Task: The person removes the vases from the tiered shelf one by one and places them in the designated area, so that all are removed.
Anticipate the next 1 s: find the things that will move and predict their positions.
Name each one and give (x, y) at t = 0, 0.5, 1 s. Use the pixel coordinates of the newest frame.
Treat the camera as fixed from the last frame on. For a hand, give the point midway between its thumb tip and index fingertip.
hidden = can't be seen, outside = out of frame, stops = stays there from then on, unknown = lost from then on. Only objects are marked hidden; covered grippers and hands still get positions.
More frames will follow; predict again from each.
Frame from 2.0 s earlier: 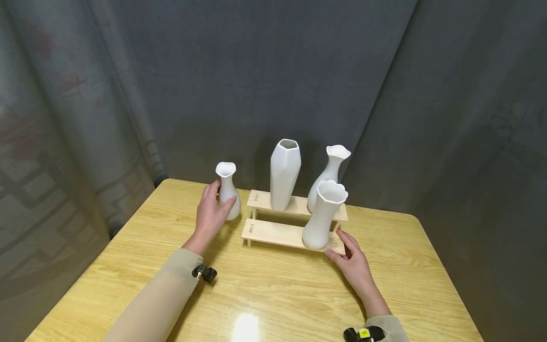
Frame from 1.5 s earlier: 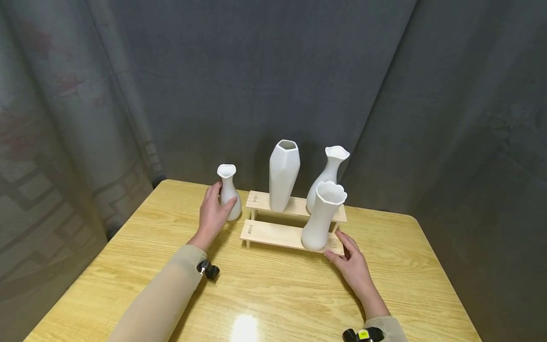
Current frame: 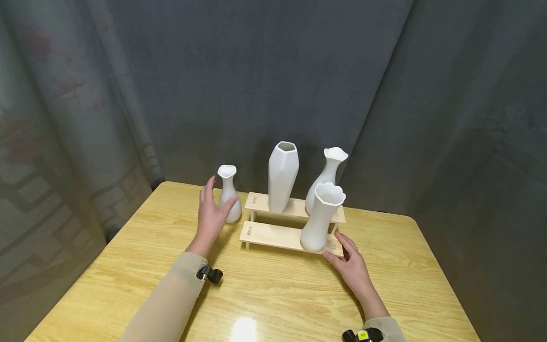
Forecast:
left hand: (226, 187) (231, 179) (266, 187)

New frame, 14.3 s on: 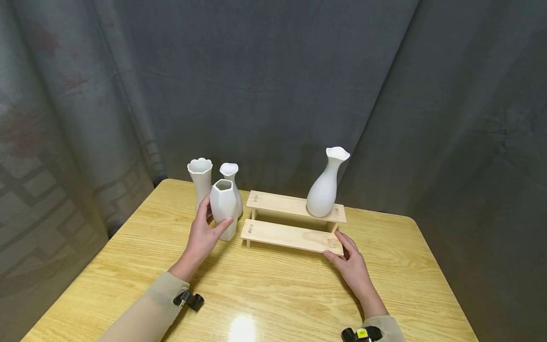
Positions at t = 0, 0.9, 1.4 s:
left hand: (225, 207) (222, 205) (215, 187)

